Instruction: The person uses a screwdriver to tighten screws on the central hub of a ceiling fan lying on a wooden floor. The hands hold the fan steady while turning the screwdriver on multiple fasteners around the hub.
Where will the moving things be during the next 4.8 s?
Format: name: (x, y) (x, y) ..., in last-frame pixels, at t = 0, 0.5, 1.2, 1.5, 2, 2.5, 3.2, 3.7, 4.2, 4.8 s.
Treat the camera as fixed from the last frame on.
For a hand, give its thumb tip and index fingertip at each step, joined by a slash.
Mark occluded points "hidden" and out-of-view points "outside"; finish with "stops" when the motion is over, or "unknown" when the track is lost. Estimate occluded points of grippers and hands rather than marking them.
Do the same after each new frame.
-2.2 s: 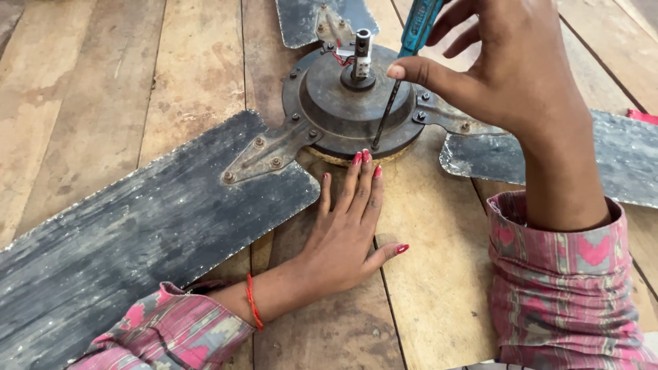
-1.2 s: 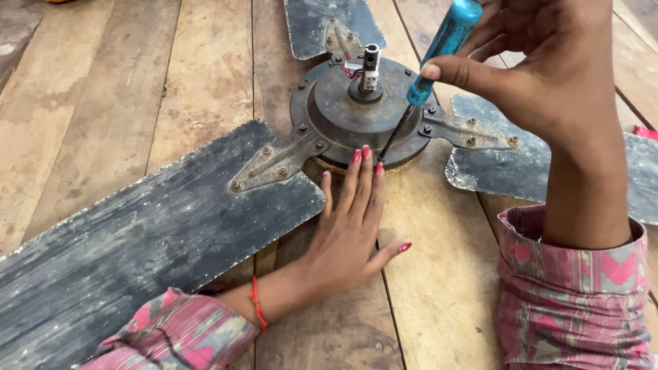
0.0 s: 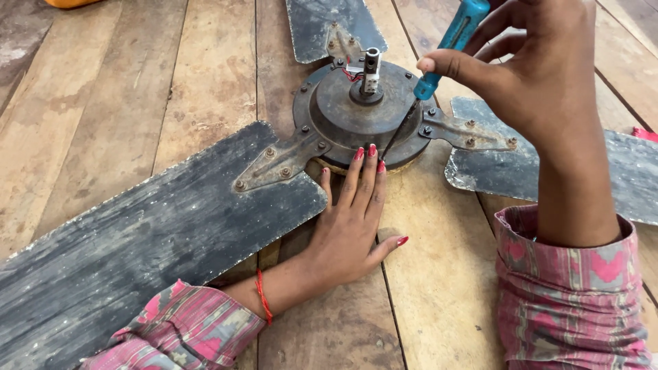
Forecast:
blue-handled screwdriver: (429, 82) (433, 80) (442, 84) (438, 80) (433, 76) (432, 74) (433, 74) (431, 76) (418, 72) (423, 72)
right hand: (440, 62)/(475, 3) (443, 54)/outside (452, 51)/(480, 13) (449, 52)/(471, 10) (459, 40)/(460, 3) (457, 45)/(476, 5) (452, 46)/(470, 27) (448, 50)/(471, 9) (433, 46)/outside (449, 46)/outside

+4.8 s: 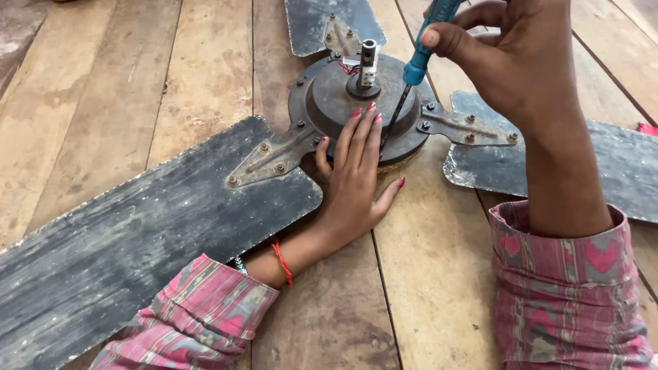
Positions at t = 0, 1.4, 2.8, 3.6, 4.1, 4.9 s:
blue-handled screwdriver: (416, 68) (421, 70) (423, 83) (422, 57) stops
left hand: (402, 182)/(376, 117) (400, 183)/(374, 119) (407, 197)/(378, 128) (403, 180)/(377, 113) stops
right hand: (443, 41)/outside (444, 39)/outside (424, 57)/(458, 15) (426, 26)/outside (426, 20)/outside (419, 24)/outside

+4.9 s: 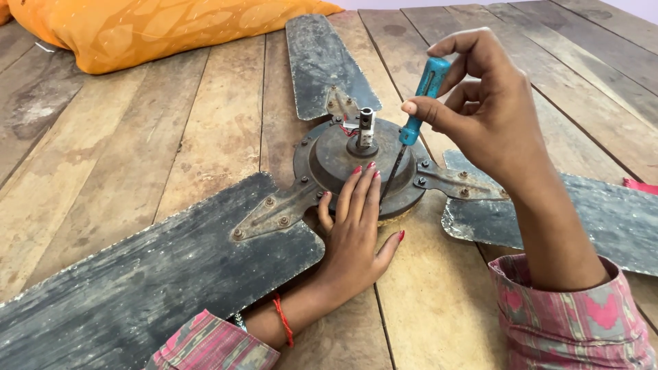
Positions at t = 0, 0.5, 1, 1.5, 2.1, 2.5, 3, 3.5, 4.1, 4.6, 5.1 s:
right hand: (407, 105)/(436, 59) (399, 106)/(436, 64) (425, 93)/(442, 62) (417, 98)/(448, 71) (426, 106)/(433, 60) (432, 97)/(437, 57) (430, 101)/(443, 64) (424, 99)/(445, 70) (416, 107)/(439, 50) (417, 102)/(436, 63) (406, 97)/(428, 58)

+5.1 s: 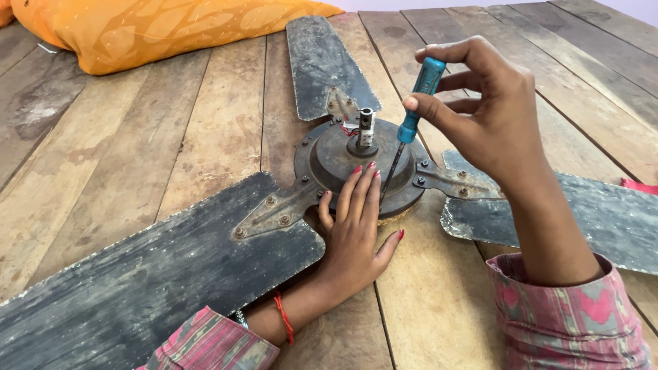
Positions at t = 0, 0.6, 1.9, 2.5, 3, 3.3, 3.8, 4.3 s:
right hand: (406, 97)/(428, 59) (421, 106)/(425, 65) (413, 103)/(439, 73) (404, 102)/(433, 63) (390, 105)/(436, 33) (388, 99)/(409, 57) (425, 83)/(418, 49) (420, 86)/(428, 57)

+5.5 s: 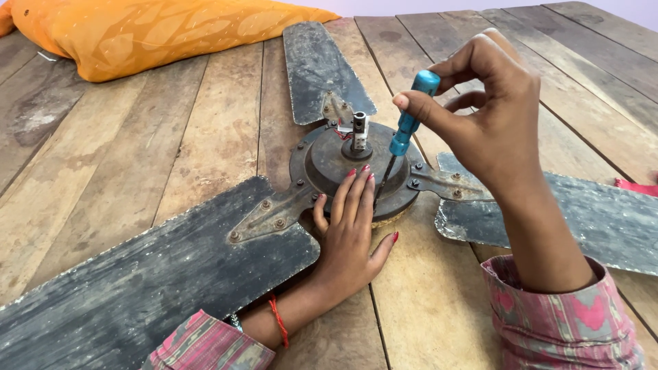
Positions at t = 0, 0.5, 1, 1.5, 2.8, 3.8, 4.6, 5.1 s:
right hand: (403, 97)/(444, 87) (394, 101)/(437, 81) (393, 102)/(412, 70) (410, 118)/(417, 78) (398, 117)/(417, 77) (414, 100)/(422, 67) (390, 114)/(407, 73) (430, 99)/(421, 68)

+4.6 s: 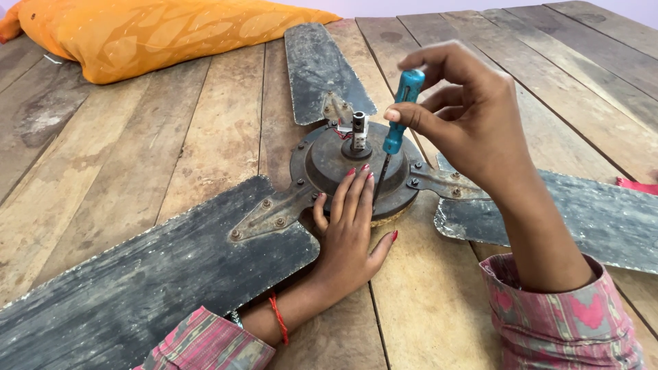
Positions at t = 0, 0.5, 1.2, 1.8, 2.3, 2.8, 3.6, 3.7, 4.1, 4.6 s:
right hand: (387, 111)/(404, 71) (427, 96)/(418, 65) (412, 99)/(416, 52) (400, 96)/(424, 75) (391, 100)/(433, 81) (392, 92)/(409, 64) (402, 94)/(411, 66) (406, 95)/(413, 71) (405, 99)/(419, 75) (396, 100)/(424, 71)

